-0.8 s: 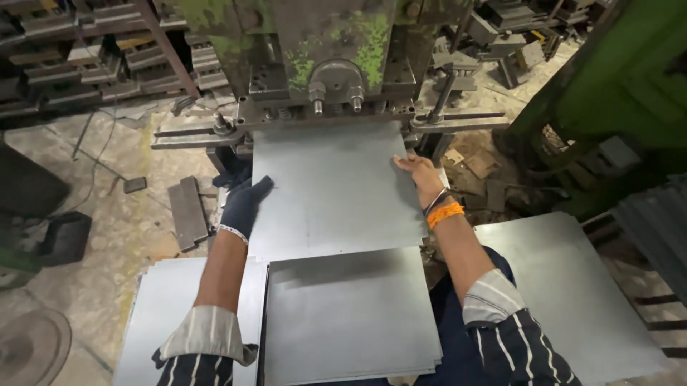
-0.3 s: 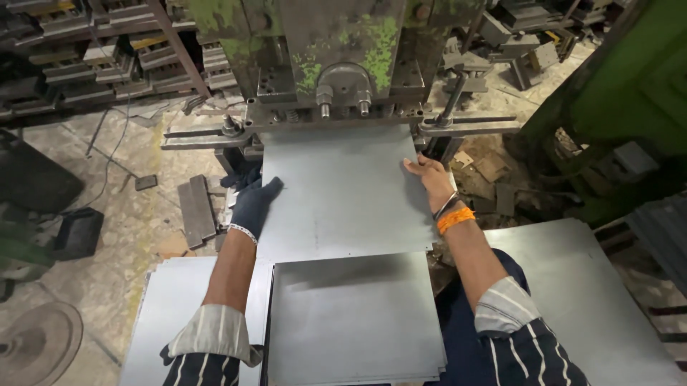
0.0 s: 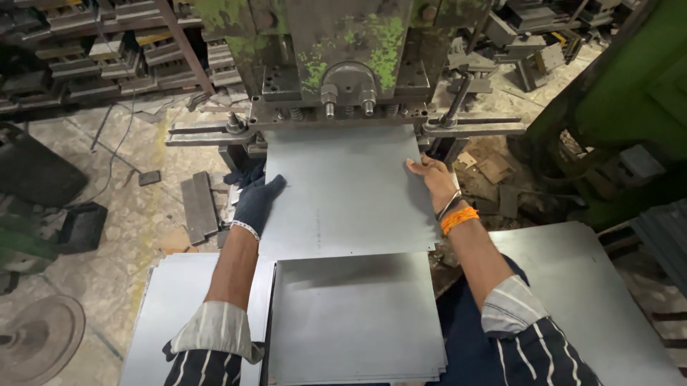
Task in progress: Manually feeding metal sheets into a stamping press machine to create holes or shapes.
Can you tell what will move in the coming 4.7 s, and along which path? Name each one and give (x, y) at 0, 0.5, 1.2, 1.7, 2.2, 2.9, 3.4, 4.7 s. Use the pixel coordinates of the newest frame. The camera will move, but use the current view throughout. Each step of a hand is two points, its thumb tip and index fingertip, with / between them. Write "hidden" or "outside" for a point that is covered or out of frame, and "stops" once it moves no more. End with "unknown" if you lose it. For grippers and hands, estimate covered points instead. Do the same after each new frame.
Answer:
gray metal sheet: (346, 190) (345, 193) (345, 271) (351, 275) stops
gray metal sheet: (187, 311) (187, 311) (187, 311) (187, 311) (187, 311) (166, 346) (125, 350) (365, 226)
left hand: (285, 178)/(277, 176) (290, 175)/(283, 176) (278, 284)/(264, 260) (283, 256)/(263, 248) (309, 260)/(277, 240) (162, 303)/(121, 319) (129, 315)/(108, 331) (287, 224)/(269, 207)
right hand: (410, 164)/(417, 164) (410, 165)/(413, 162) (412, 264)/(419, 237) (414, 260)/(431, 245) (366, 244)/(390, 217) (220, 293)/(217, 275) (219, 290)/(212, 283) (432, 212)/(436, 200)

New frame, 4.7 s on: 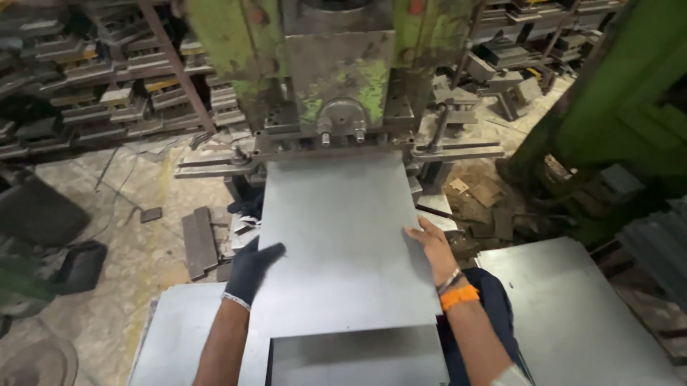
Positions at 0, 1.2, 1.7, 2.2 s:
gray metal sheet: (341, 241) (333, 206) stops
left hand: (277, 250)/(259, 236) (289, 197)/(276, 200) (291, 188)/(272, 195) (290, 191)/(271, 195)
right hand: (412, 232)/(416, 220) (391, 190)/(392, 185) (388, 185)/(390, 182) (390, 184)/(391, 179)

